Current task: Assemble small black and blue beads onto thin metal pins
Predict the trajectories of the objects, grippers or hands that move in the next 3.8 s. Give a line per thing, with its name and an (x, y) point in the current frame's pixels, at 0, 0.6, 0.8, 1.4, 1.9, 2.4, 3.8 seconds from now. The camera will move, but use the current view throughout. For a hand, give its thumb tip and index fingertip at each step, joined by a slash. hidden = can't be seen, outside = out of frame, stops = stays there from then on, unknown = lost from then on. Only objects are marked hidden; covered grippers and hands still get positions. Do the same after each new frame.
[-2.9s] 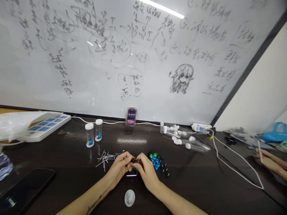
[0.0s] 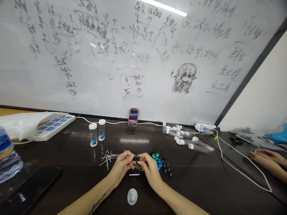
right hand: (139, 160)/(138, 159) (141, 158)/(141, 168) (140, 158)/(140, 167) (141, 157)/(141, 167) (141, 158)/(139, 160) (140, 158)/(138, 161) (141, 158)/(139, 166)

